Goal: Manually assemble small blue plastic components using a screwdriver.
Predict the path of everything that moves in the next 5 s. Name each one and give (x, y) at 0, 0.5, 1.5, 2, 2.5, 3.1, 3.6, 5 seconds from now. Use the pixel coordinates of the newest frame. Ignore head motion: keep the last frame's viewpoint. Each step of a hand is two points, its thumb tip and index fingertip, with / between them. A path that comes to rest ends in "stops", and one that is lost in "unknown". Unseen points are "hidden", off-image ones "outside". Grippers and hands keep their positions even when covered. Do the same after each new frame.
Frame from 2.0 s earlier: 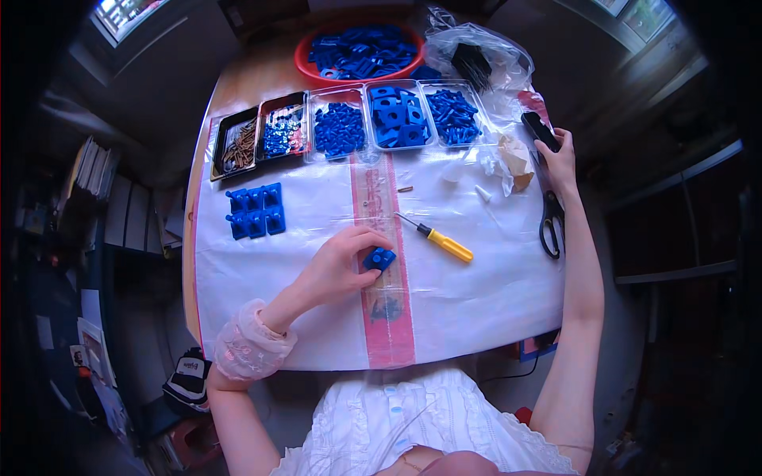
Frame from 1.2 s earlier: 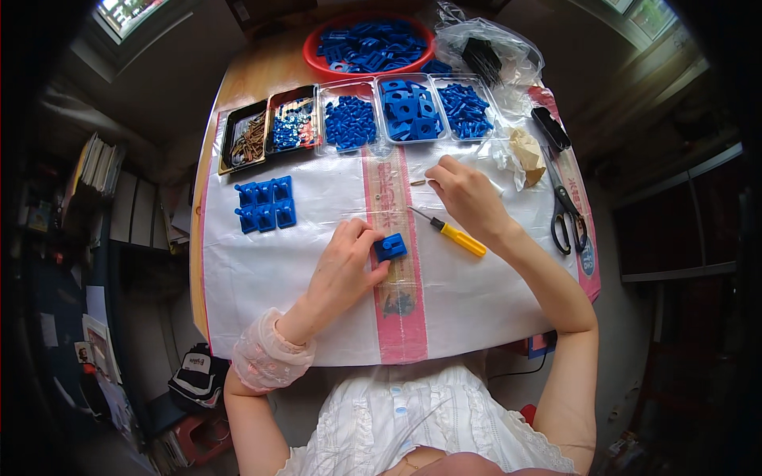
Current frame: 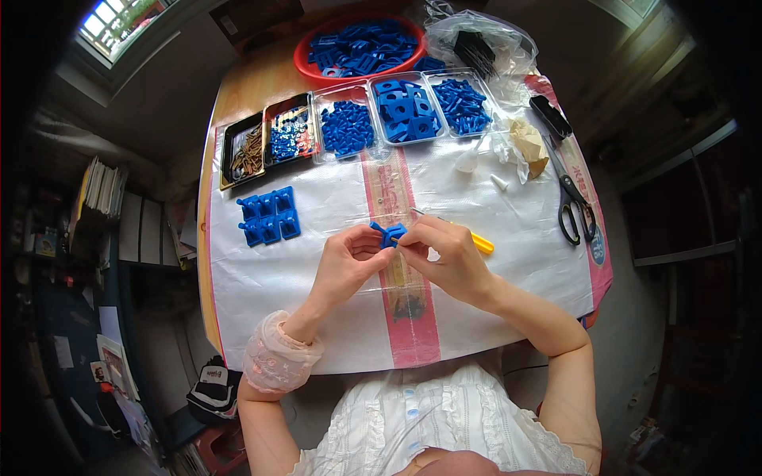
blue plastic assembly with square base and lever: (392, 234) (393, 232) (394, 241) (392, 248) (393, 269) (396, 265) (399, 255) (397, 255)
left hand: (391, 252)/(391, 239) (394, 251)/(388, 226) (386, 244)/(392, 232) (381, 242)/(390, 235) (384, 257)/(394, 251) (375, 219)/(374, 212) (378, 204)/(378, 201) (384, 261)/(391, 244)
right hand: (405, 251)/(408, 245) (406, 251)/(409, 246) (410, 243)/(408, 236) (407, 252)/(404, 244) (402, 274)/(393, 246) (407, 279)/(404, 257) (409, 268)/(408, 245) (404, 267)/(403, 243)

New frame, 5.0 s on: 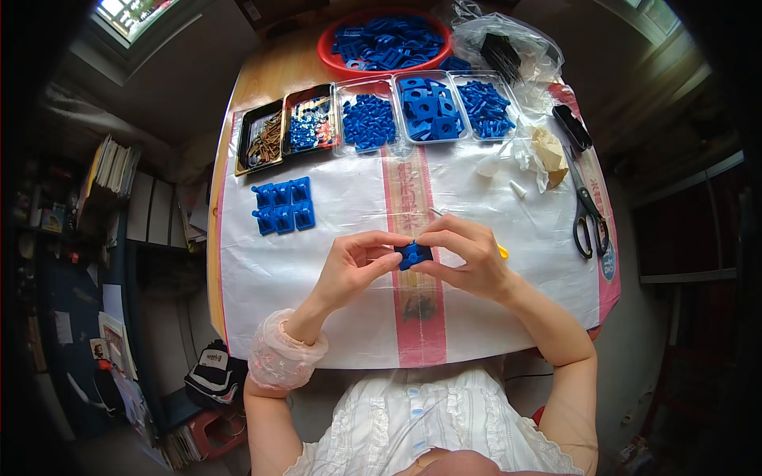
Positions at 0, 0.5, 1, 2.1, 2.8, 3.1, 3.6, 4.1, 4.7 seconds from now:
blue plastic assembly with square base and lever: (413, 255) (415, 253) (413, 244) (378, 209) (376, 207) (376, 208) (373, 207) (369, 205) (364, 202)
yellow-handled screwdriver: (501, 251) (501, 251) (501, 251) (439, 219) (422, 238) (420, 240) (421, 241) (421, 239) (417, 234)
left hand: (399, 259)/(408, 243) (411, 273)/(412, 245) (409, 260)/(410, 239) (377, 222)/(372, 210) (377, 220)/(369, 206) (378, 220)/(368, 205) (376, 219)/(366, 203) (375, 219)/(363, 202) (369, 214)/(358, 200)
right hand: (419, 267)/(420, 243) (425, 264)/(418, 241) (422, 257)/(420, 227) (447, 228)/(457, 214) (435, 247)/(439, 241) (434, 247)/(437, 239) (429, 251)/(441, 237) (426, 247)/(440, 246) (428, 244)/(435, 231)

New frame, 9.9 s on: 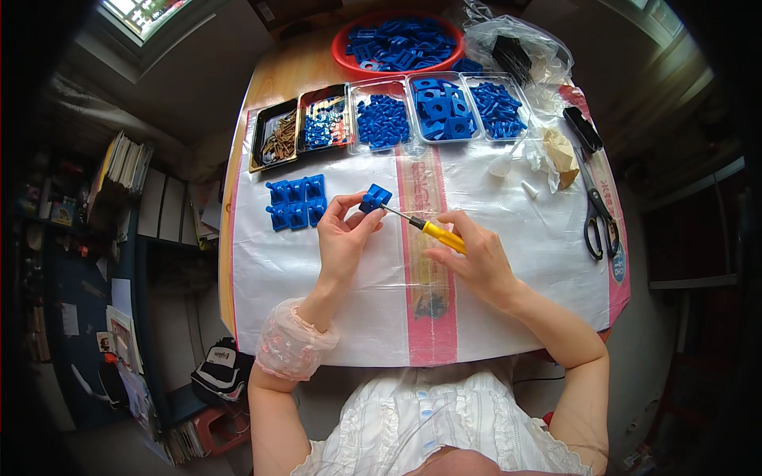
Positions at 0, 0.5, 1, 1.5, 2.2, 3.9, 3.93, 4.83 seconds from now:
blue plastic assembly with square base and lever: (375, 199) (375, 199) (375, 199) (375, 198) (375, 200) (380, 204) (380, 206) (390, 222)
yellow-handled screwdriver: (429, 228) (428, 230) (428, 230) (429, 232) (428, 232) (440, 219) (440, 217) (450, 225)
left hand: (380, 210)/(368, 196) (380, 211)/(367, 196) (380, 211)/(368, 197) (381, 211)/(368, 196) (380, 212)/(367, 196) (377, 205)/(375, 191) (379, 207)/(378, 192) (394, 223)/(397, 209)
right hand: (436, 241)/(445, 227) (437, 242)/(447, 237) (434, 243)/(448, 235) (431, 252)/(446, 233) (432, 248)/(448, 236) (445, 231)/(454, 222) (447, 229)/(455, 219) (453, 226)/(457, 225)

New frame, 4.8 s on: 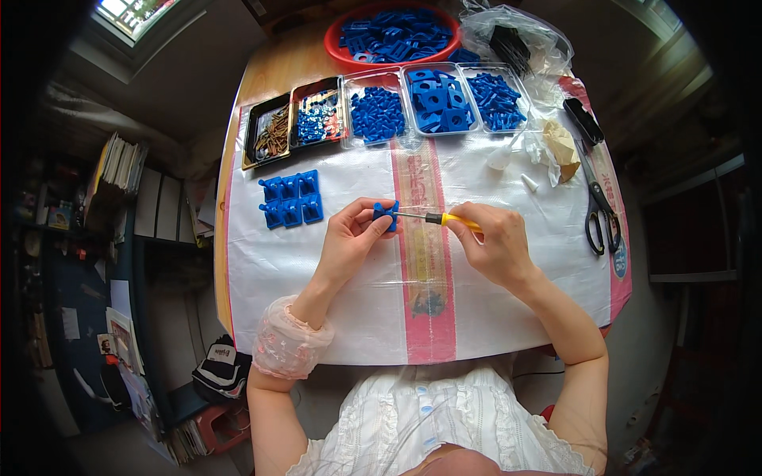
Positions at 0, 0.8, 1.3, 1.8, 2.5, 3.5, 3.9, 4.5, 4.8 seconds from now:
right hand: (451, 221)/(454, 220) (455, 217)/(463, 206) (461, 221)/(468, 214) (456, 228)/(463, 224) (450, 235)/(465, 229) (451, 240)/(463, 237) stops

